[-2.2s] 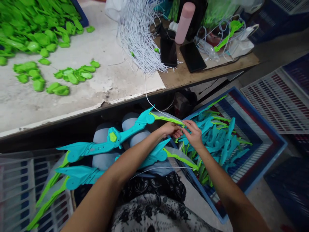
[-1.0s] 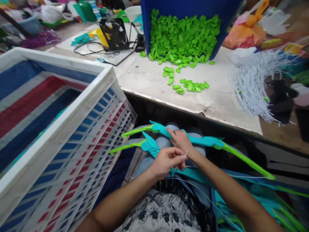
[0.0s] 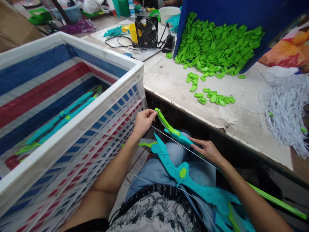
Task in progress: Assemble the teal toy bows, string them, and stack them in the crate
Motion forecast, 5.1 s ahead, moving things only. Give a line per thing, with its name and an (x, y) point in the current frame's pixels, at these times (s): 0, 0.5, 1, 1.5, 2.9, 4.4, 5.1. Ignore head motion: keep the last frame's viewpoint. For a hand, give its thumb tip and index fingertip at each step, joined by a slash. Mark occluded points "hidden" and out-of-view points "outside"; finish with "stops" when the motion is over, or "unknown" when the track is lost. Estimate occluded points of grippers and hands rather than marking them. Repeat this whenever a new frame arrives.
teal toy bow: (203, 150) (204, 155) (204, 156) (204, 156) (206, 162) (206, 167) (206, 165)
white bowstring: (196, 154) (194, 153) (197, 155) (205, 161) (208, 172) (196, 184) (193, 184)
left hand: (158, 112)/(157, 115) (163, 113)/(161, 113) (158, 120)/(157, 121) (155, 113)/(153, 115) (160, 115)/(159, 117) (157, 129)/(159, 130) (156, 132)/(158, 134)
right hand: (192, 145)/(188, 139) (174, 118)/(169, 112) (169, 100)/(171, 101) (155, 124)/(154, 127) (163, 115)/(160, 118) (160, 130)/(157, 129) (164, 125)/(162, 128)

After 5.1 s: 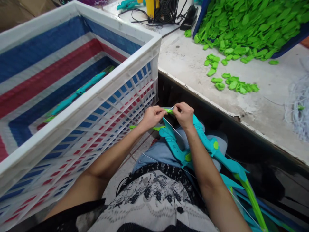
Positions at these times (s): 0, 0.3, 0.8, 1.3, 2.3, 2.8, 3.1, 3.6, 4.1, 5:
teal toy bow: (187, 157) (187, 157) (195, 160) (195, 162) (190, 178) (188, 182) (186, 182) (188, 184) (188, 176) (185, 174)
white bowstring: (200, 158) (192, 153) (182, 156) stops
white bowstring: hidden hidden (158, 162) (158, 163) (164, 179) (163, 180) (166, 180) (167, 180) (184, 183) (182, 188)
left hand: (166, 112)/(168, 114) (151, 111)/(153, 108) (146, 154)/(143, 159) (147, 152)/(145, 156) (143, 116)/(141, 119) (145, 117)/(146, 114) (148, 115)/(148, 114) (152, 117)/(152, 117) (158, 104)/(161, 106) (152, 106)/(149, 109)
right hand: (175, 107)/(172, 109) (179, 107)/(175, 105) (150, 129)/(149, 121) (150, 130)/(148, 122) (154, 135)/(152, 129) (153, 133)/(152, 125) (149, 115)/(147, 114) (151, 115)/(152, 118) (162, 109)/(161, 111) (154, 109)/(150, 101)

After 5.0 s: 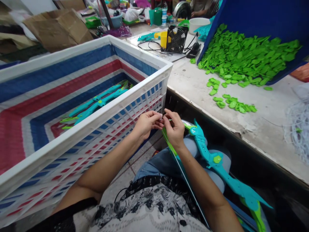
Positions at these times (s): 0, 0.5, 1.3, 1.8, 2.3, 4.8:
teal toy bow: (216, 160) (216, 160) (216, 160) (218, 166) (216, 170) hidden
teal toy bow: (189, 180) (193, 187) (196, 199) (198, 192) (207, 175) hidden
white bowstring: (188, 184) (192, 184) (177, 186) (176, 192) (176, 192) hidden
left hand: (164, 115)/(161, 117) (166, 116)/(166, 120) (162, 128)/(164, 129) (165, 166)/(171, 163) (196, 164)/(206, 153) unknown
right hand: (165, 118)/(162, 112) (167, 119)/(163, 119) (167, 124)/(166, 126) (203, 157)/(211, 149) (217, 163)/(211, 156) (126, 92)/(128, 89)

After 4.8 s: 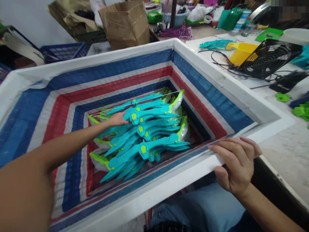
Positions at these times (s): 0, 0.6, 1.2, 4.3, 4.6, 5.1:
teal toy bow: hidden (136, 117) (141, 121) hidden hidden hidden

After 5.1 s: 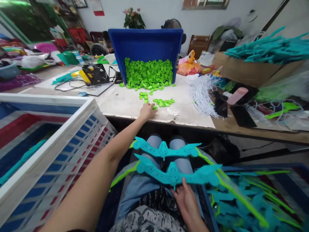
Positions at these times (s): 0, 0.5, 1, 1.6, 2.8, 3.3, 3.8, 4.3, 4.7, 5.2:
teal toy bow: (163, 150) (163, 150) (163, 150) (163, 150) (164, 148) (166, 147) (169, 149) stops
green plastic cap: hidden (161, 114) (173, 114) (173, 115) (164, 148) hidden hidden hidden hidden hidden
green plastic cap: hidden hidden (171, 101) (171, 101) (171, 101) (171, 101) (177, 114) (169, 150) stops
left hand: (156, 110)/(154, 105) (160, 117)/(163, 109) (161, 124)/(160, 119) (152, 167)/(150, 163) (165, 145)/(165, 141) (163, 151)/(168, 144) (171, 146)/(169, 146) (172, 139)/(163, 145) (171, 148)/(167, 147) (171, 149)/(168, 147)
right hand: (183, 176)/(179, 175) (176, 130)/(173, 128) (172, 115)/(173, 115) (175, 117)/(174, 116) (165, 144)/(165, 139) (170, 105)/(170, 106) (176, 114)/(176, 112) (171, 155)/(167, 151) (169, 152)/(172, 142) (167, 153)/(170, 144)

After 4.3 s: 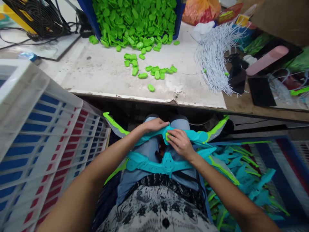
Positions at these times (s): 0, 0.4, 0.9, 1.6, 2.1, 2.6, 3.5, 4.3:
green plastic cap: (151, 88) (151, 88) (151, 88) (164, 124) (176, 158) (169, 167) (167, 165) (170, 161)
left hand: (171, 123)/(161, 130) (171, 134)/(165, 132) (170, 135)/(166, 131) (161, 149)/(164, 141) (170, 156)/(170, 157) (173, 162)/(171, 159) (169, 162)/(168, 155) (166, 171)/(171, 153)
right hand: (170, 142)/(166, 138) (167, 138)/(171, 126) (165, 138)/(168, 127) (152, 91)/(148, 92) (176, 162)/(173, 153) (169, 171)/(168, 164) (165, 167)/(166, 152) (170, 73)/(170, 71)

